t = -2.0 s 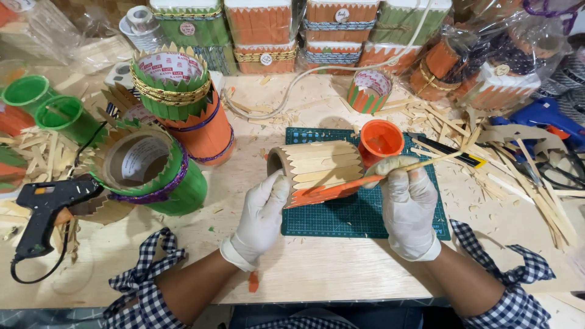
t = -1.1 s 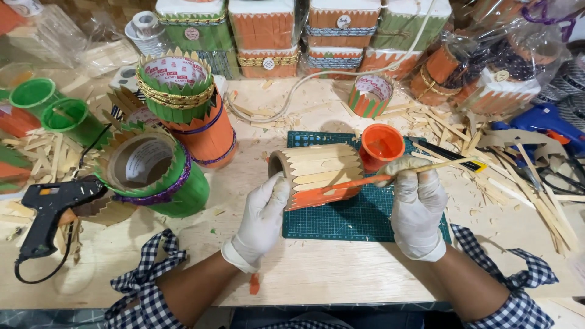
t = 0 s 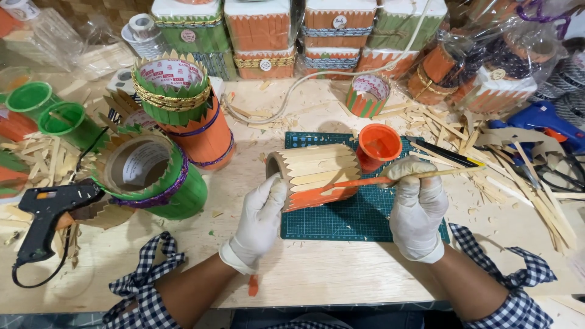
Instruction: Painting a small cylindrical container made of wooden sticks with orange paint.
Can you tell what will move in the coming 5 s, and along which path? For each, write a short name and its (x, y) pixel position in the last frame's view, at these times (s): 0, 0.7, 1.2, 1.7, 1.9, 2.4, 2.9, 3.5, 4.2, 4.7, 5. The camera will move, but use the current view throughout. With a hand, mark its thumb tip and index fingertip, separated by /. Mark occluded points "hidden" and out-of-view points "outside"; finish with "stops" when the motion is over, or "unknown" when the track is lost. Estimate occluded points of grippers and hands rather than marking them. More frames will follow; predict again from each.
long paintbrush with orange-stained handle: (400, 177) (411, 177) (406, 176) (407, 175) (423, 175) (414, 173) (408, 167) (404, 170) (409, 169) (405, 165) (399, 167)
left hand: (280, 181)/(296, 186) (278, 180)/(295, 176) (276, 184)/(291, 179) (279, 180)/(296, 182) (275, 182)/(289, 192) (282, 184)/(293, 203) (277, 185)/(293, 194) (284, 185)/(301, 180) (275, 183)/(290, 176) (269, 182)/(280, 180) (271, 184)/(280, 179)
right hand: (413, 175)/(395, 177) (423, 174)/(405, 174) (422, 170)/(400, 174) (421, 168)/(402, 172) (442, 168)/(418, 172) (436, 163)/(413, 170) (425, 160)/(401, 167) (418, 163)/(396, 170) (423, 160)/(401, 166) (420, 155)/(402, 162) (414, 157)/(399, 163)

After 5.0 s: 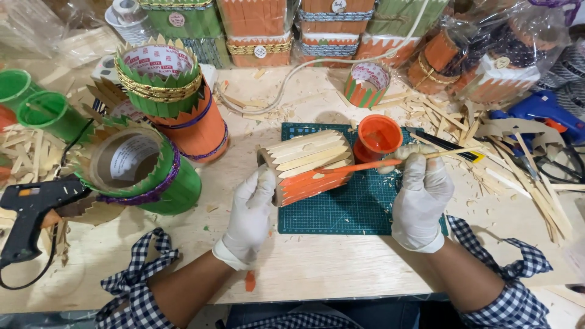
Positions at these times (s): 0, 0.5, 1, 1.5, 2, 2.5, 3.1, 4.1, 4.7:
long paintbrush with orange-stained handle: (400, 161) (404, 160) (410, 158) (405, 160) (406, 159) (412, 157) (418, 158) (407, 160) (408, 158)
left hand: (267, 177)/(276, 173) (269, 176)/(280, 175) (267, 176)/(277, 179) (266, 175)/(274, 175) (271, 166)/(283, 169) (266, 173)/(275, 173) stops
right hand: (417, 151)/(401, 156) (416, 151)/(401, 156) (423, 148)/(407, 154) (417, 148)/(401, 157) (417, 150)/(400, 157) (426, 147)/(409, 156) (431, 149)/(413, 156) (418, 151)/(403, 161) (422, 150)/(406, 158)

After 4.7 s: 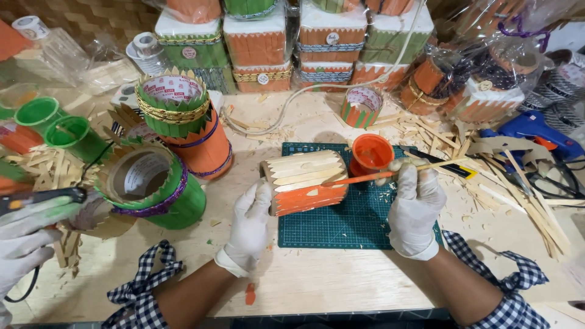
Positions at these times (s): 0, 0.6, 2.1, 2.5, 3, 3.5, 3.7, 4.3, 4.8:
long paintbrush with orange-stained handle: (397, 173) (402, 177) (418, 143) (431, 140) (420, 139) (437, 137) (437, 136) (462, 141) (424, 151)
left hand: (263, 189)/(273, 190) (268, 180)/(277, 170) (264, 186)/(263, 208) (265, 186)/(273, 203) (264, 188)/(271, 185) (264, 188)/(272, 187) (268, 179)/(277, 181) stops
right hand: (409, 165)/(395, 173) (416, 168)/(399, 176) (414, 137)/(412, 145) (433, 132)/(437, 120) (414, 130)/(410, 140) (447, 121)/(435, 130) (450, 123)/(438, 130) (472, 129)/(454, 137) (449, 139)/(427, 142)

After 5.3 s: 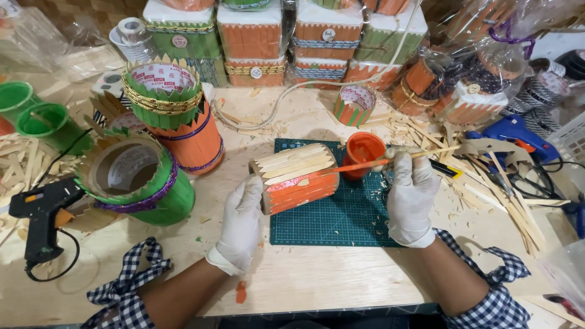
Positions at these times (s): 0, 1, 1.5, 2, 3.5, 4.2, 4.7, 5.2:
long paintbrush with orange-stained handle: (389, 161) (387, 169) (386, 168) (387, 169) (418, 172) (417, 171) (420, 174) (421, 175)
left hand: (259, 173)/(271, 179) (261, 178)/(267, 197) (260, 184)/(268, 190) (261, 184)/(267, 197) (253, 189)/(261, 182) (253, 188)/(264, 187) (252, 191)/(262, 191) (257, 184)/(268, 186)
right hand: (401, 150)/(385, 155) (402, 159)/(389, 165) (400, 159)/(388, 165) (403, 157)/(386, 164) (433, 161)/(412, 168) (424, 161)/(405, 169) (433, 164)/(410, 170) (432, 167)/(412, 171)

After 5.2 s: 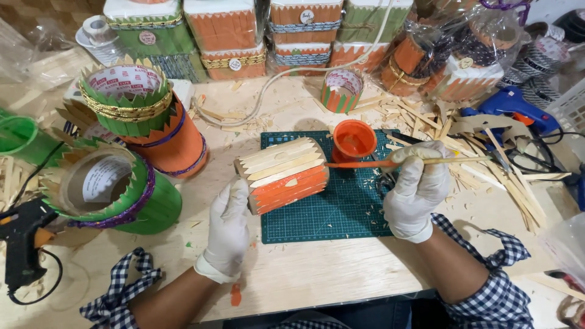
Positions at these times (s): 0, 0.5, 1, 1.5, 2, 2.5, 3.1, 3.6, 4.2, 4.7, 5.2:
wooden stick cylinder, partly painted orange: (282, 175) (283, 174) (283, 174) (282, 174) (284, 175) (282, 178) (279, 180) (269, 169) (268, 192) (272, 188) (278, 173)
long paintbrush with orange-stained handle: (407, 163) (404, 164) (407, 164) (404, 163) (407, 162) (417, 126) (427, 127) (433, 120) (431, 122) (422, 120) (431, 117)
left hand: (240, 183)/(253, 184) (239, 187)/(250, 188) (241, 185)/(248, 179) (240, 186)/(250, 188) (241, 188)/(253, 189) (245, 178)/(257, 181) (235, 151)/(244, 151) (210, 145)/(224, 144) (221, 160)/(224, 164) (224, 161)/(240, 160) (238, 161)/(241, 164)
right hand: (417, 154)/(398, 159) (412, 156)/(392, 163) (413, 156)/(393, 162) (410, 153)/(391, 162) (417, 151)/(398, 159) (442, 122)/(431, 118) (443, 120)/(437, 119) (449, 117)/(441, 114) (438, 116)/(436, 118) (450, 116)/(445, 116) (446, 118)/(437, 117)

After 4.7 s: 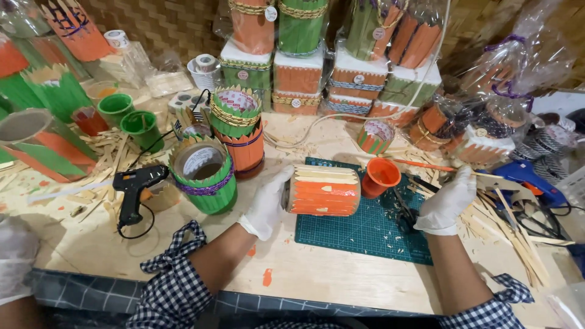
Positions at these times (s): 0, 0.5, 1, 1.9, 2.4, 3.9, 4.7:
wooden stick cylinder, partly painted orange: (322, 190) (327, 181) (331, 178) (323, 181) (327, 179) (324, 191) (324, 190)
long paintbrush with orange-stained handle: (442, 167) (450, 166) (470, 163) (462, 169) (417, 166) (403, 183) (380, 194)
left hand: (294, 163)/(302, 166) (300, 167)/(300, 170) (304, 166)/(305, 168) (294, 176)/(297, 183) (303, 168)/(310, 180) (307, 188)/(309, 202) (308, 191)/(314, 202)
right hand: (466, 167)/(461, 167) (462, 169)/(455, 166) (478, 162)/(470, 157) (472, 170)/(464, 183) (409, 163)/(415, 163) (419, 178)/(411, 176) (391, 188)/(387, 190)

